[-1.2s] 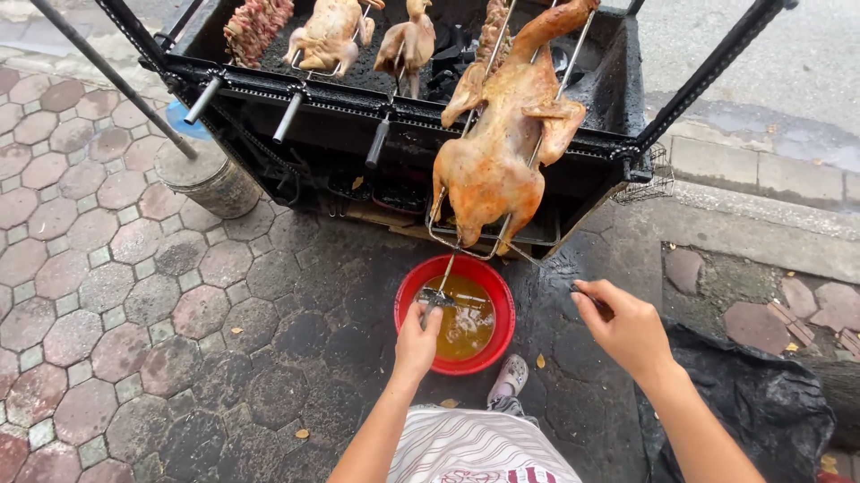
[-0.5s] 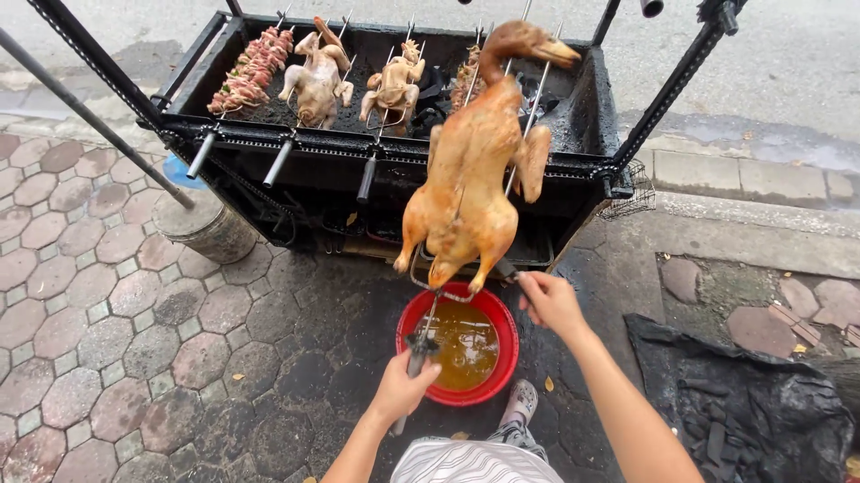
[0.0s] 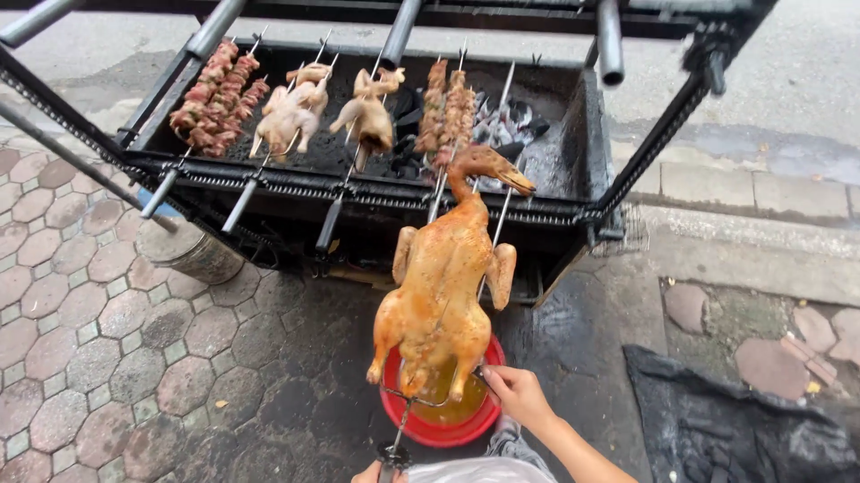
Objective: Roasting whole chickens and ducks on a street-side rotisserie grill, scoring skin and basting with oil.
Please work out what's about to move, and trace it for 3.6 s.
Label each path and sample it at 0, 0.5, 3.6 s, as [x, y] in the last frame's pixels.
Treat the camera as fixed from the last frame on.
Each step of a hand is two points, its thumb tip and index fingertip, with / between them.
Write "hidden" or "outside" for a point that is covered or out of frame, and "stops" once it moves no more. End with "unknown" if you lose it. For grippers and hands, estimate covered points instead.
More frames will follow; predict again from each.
golden roast duck on a metal spit: [441, 288] [504, 148] [546, 131]
knife: [481, 376] [533, 241] [631, 239]
left hand: [405, 468]/[398, 449] [490, 287]/[480, 291] [247, 453]/[250, 456]
right hand: [486, 370]/[478, 380] [551, 277]/[544, 286] [477, 262]/[482, 266]

